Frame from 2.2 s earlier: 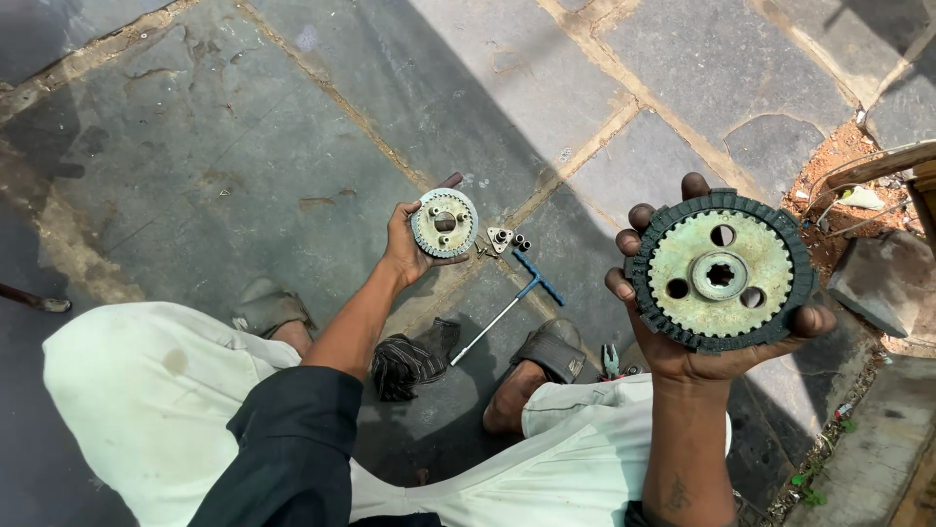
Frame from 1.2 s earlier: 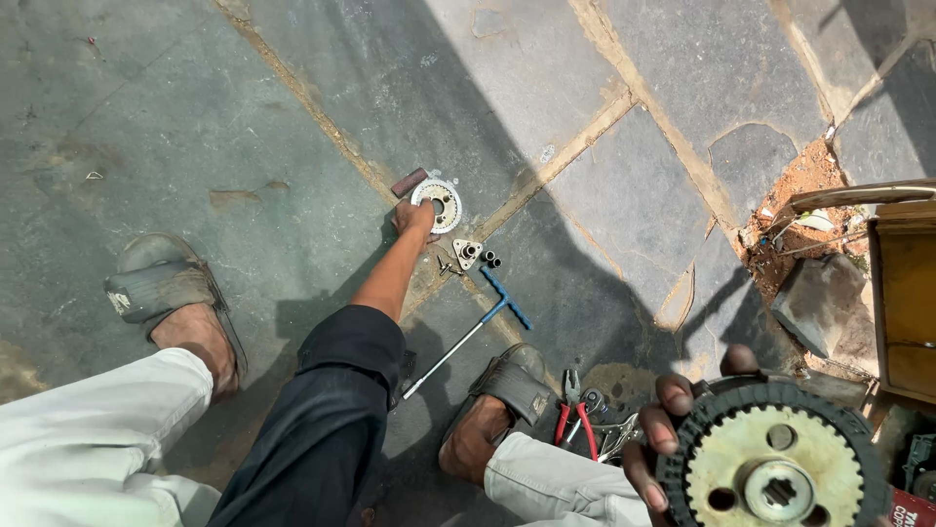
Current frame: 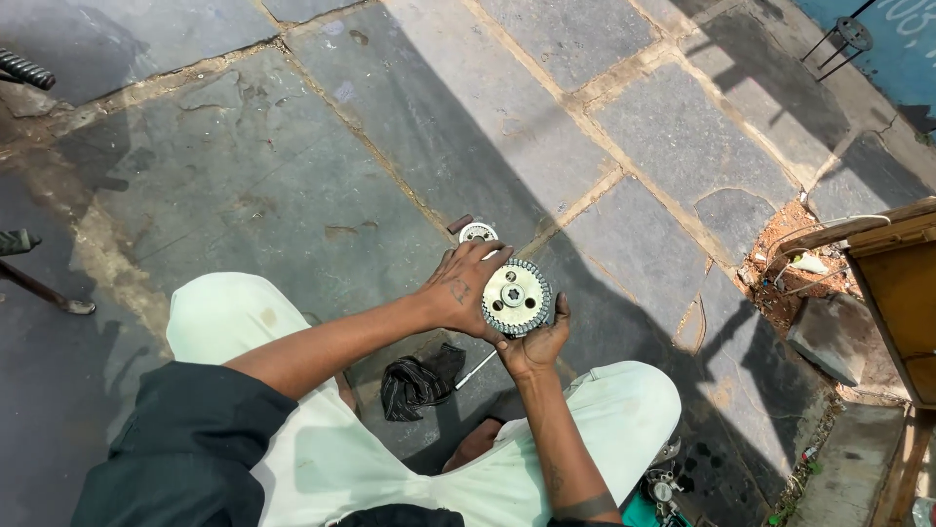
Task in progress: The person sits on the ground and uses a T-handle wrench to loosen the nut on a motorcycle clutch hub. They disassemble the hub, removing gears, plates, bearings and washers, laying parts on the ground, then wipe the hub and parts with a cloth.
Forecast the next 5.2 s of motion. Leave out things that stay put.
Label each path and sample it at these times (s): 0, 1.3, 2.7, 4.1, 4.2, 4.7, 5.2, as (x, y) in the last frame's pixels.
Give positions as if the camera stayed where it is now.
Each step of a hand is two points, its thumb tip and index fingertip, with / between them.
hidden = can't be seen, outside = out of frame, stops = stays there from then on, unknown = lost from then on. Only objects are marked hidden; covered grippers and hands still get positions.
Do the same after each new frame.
toothed metal clutch hub: (513, 294) (513, 303) (524, 303) (500, 307) stops
dark friction plate ring: (515, 296) (507, 216) (512, 247) stops
left hand: (497, 347)/(507, 247) (513, 265)/(494, 185) (504, 271)/(489, 219) (468, 346)/(503, 266) (468, 347)/(499, 266) (476, 340)/(499, 264) (492, 338)/(500, 263)
right hand: (566, 294)/(525, 273) (559, 309)/(519, 282) (569, 312)/(538, 289) (549, 308)/(508, 283) (549, 309)/(506, 284) (545, 306)/(511, 285) (534, 306)/(505, 288)

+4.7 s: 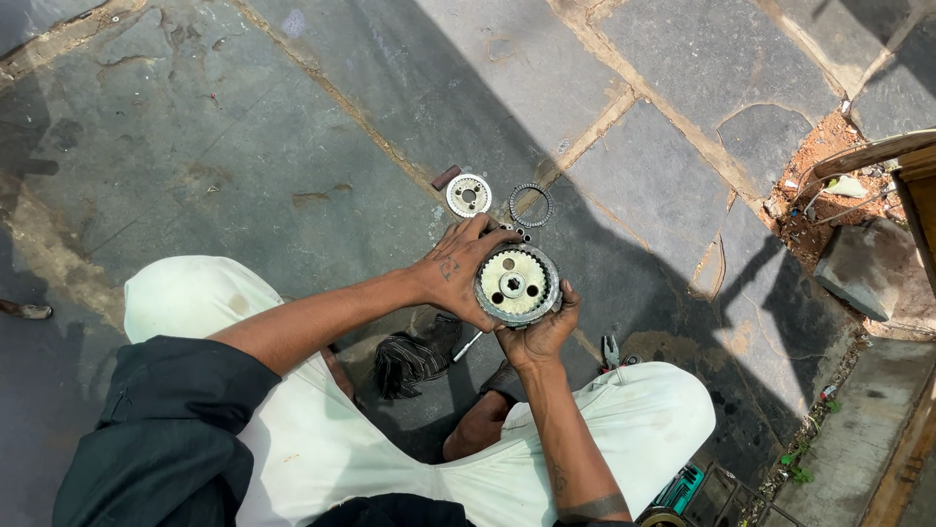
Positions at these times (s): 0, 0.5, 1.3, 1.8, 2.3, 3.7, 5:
toothed metal clutch hub: (513, 284) (511, 282) (523, 279) (523, 272) (517, 268) (559, 287) (545, 281)
dark friction plate ring: hidden (518, 282) (513, 264) (516, 265) (511, 262) (524, 194) (531, 197)
silver steel plate ring: (516, 284) (512, 280) (500, 242) (424, 201) (419, 211) stops
left hand: (492, 328)/(512, 238) (510, 324)/(513, 236) (498, 299)/(504, 197) (445, 230)/(419, 174) (437, 242)/(420, 197) (515, 224)/(541, 161) (513, 329)/(560, 227)
right hand: (568, 282)/(527, 258) (556, 281)/(521, 260) (535, 279)/(520, 259) (538, 282)/(532, 256) (532, 275)/(524, 254) (605, 292)/(576, 272) (623, 295)/(564, 257)

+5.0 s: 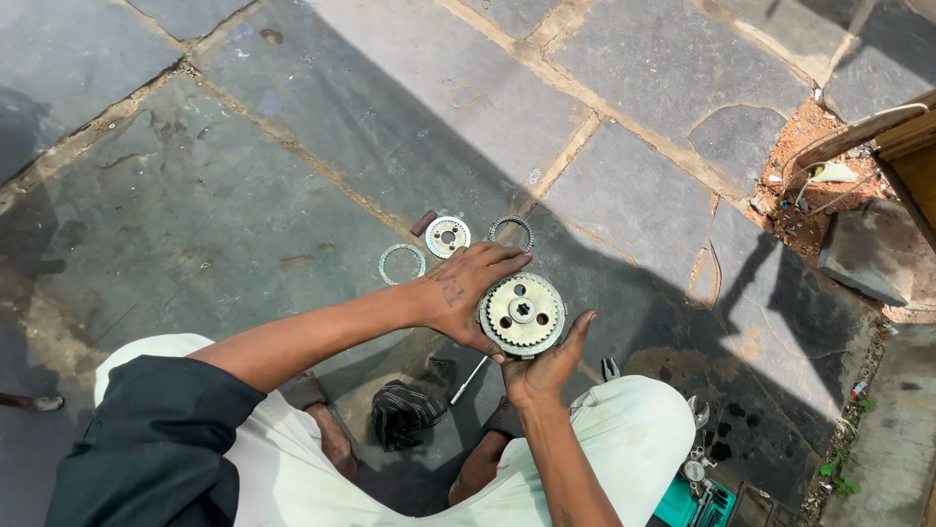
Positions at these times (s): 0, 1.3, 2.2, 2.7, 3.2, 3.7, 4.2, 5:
toothed metal clutch hub: (522, 310) (468, 320) (470, 314) (471, 312) (471, 313) (476, 303) (483, 298) (466, 303)
silver steel plate ring: (522, 313) (465, 322) (468, 316) (470, 314) (468, 312) (416, 204) (385, 259) (391, 254)
left hand: (494, 365)/(524, 257) (456, 373)/(462, 281) (467, 366)/(468, 274) (469, 368)/(466, 267) (468, 368)/(475, 268) (436, 241)/(399, 167) (405, 283)/(366, 241) (454, 362)/(466, 257)
right hand: (599, 314)/(537, 284) (523, 301)/(473, 292) (524, 298)/(473, 284) (530, 296)/(481, 280) (527, 296)/(479, 280) (537, 291)/(488, 278) (546, 291)/(498, 276) (530, 290)/(469, 272)

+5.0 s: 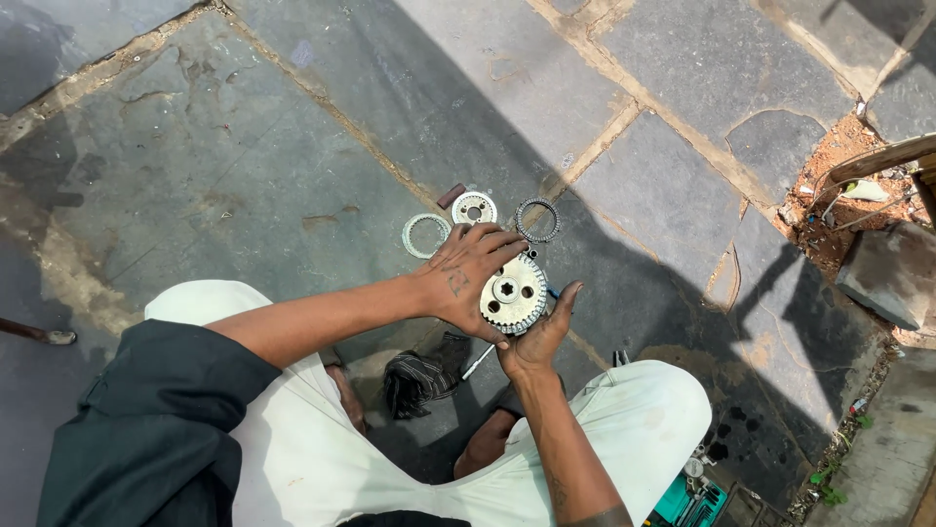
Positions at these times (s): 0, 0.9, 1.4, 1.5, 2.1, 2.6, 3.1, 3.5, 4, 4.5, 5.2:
toothed metal clutch hub: (512, 291) (505, 295) (502, 292) (494, 293) (487, 292) (492, 293) (493, 295) (495, 290) (496, 286) stops
dark friction plate ring: (513, 294) (509, 298) (552, 224) (564, 210) (576, 242) stops
left hand: (496, 349)/(519, 244) (472, 344)/(512, 249) (529, 272)/(556, 179) (544, 253)/(573, 168) (543, 240)/(561, 155) (471, 353)/(501, 250) (470, 341)/(499, 248) (482, 348)/(496, 249) (494, 342)/(481, 251) (492, 336)/(483, 245) (489, 336)/(489, 239)
right hand: (582, 286)/(517, 260) (572, 285)/(511, 263) (576, 291)/(521, 266) (568, 288)/(511, 267) (556, 286)/(502, 270) (563, 283)/(496, 263) (560, 279)/(506, 257) stops

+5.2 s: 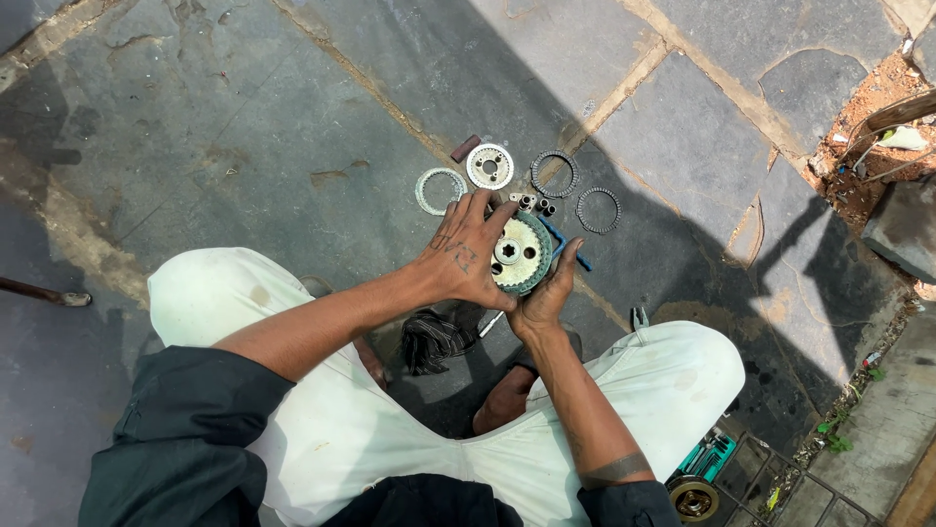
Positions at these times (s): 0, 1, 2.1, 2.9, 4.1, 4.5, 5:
dark friction plate ring: hidden (515, 254) (508, 259) (511, 251) (597, 191) (588, 217) (588, 217)
silver steel plate ring: (516, 253) (429, 208) (431, 195) stops
left hand: (509, 307)/(509, 206) (440, 245)/(425, 188) (470, 303)/(521, 217) (489, 298)/(527, 192) (592, 199)/(621, 107) (498, 181)/(479, 170) (463, 241)/(477, 235)
right hand: (581, 244)/(528, 221) (579, 241)/(544, 226) (577, 240)/(510, 220) (582, 244)/(527, 217) (573, 244)/(515, 236) (573, 244)/(533, 231) (569, 232)/(502, 219)

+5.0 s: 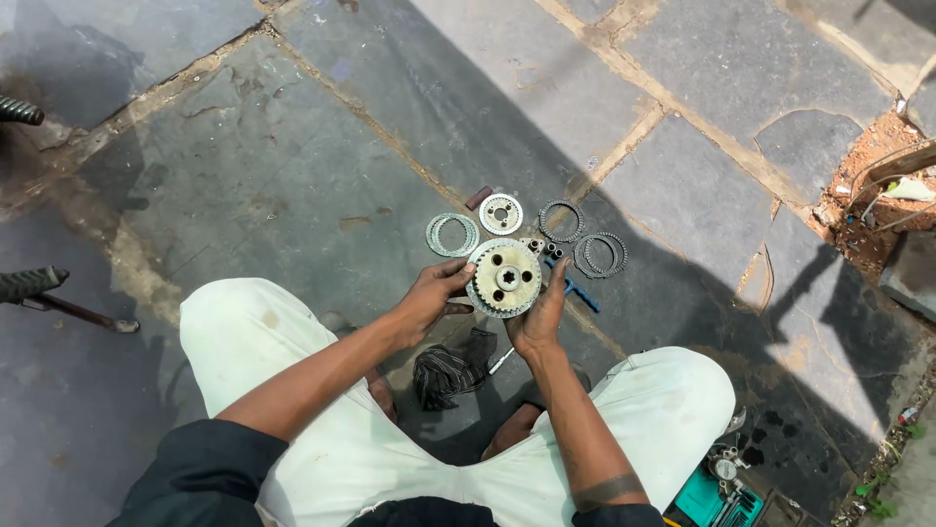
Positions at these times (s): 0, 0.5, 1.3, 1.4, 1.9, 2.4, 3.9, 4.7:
toothed metal clutch hub: (506, 277) (491, 277) (451, 254) (452, 254) (458, 240) (465, 222) (447, 218) (463, 259)
black striped cloth: (450, 370) (450, 370) (444, 368) (445, 370) (462, 317) (505, 230) (464, 226) (412, 279)
left hand: (472, 267)/(486, 263) (462, 259)/(471, 255) (404, 211)/(452, 193) (402, 211)/(452, 192) (404, 198)/(475, 190) (412, 174)/(487, 163) (416, 175)/(465, 183) (452, 193)/(489, 203)
right hand: (571, 261)/(510, 250) (540, 262)/(511, 255) (470, 396)/(455, 381) (468, 396)/(455, 379) (505, 287)/(508, 277) (606, 155)/(585, 155) (527, 264)/(509, 245) (461, 234)/(473, 196)

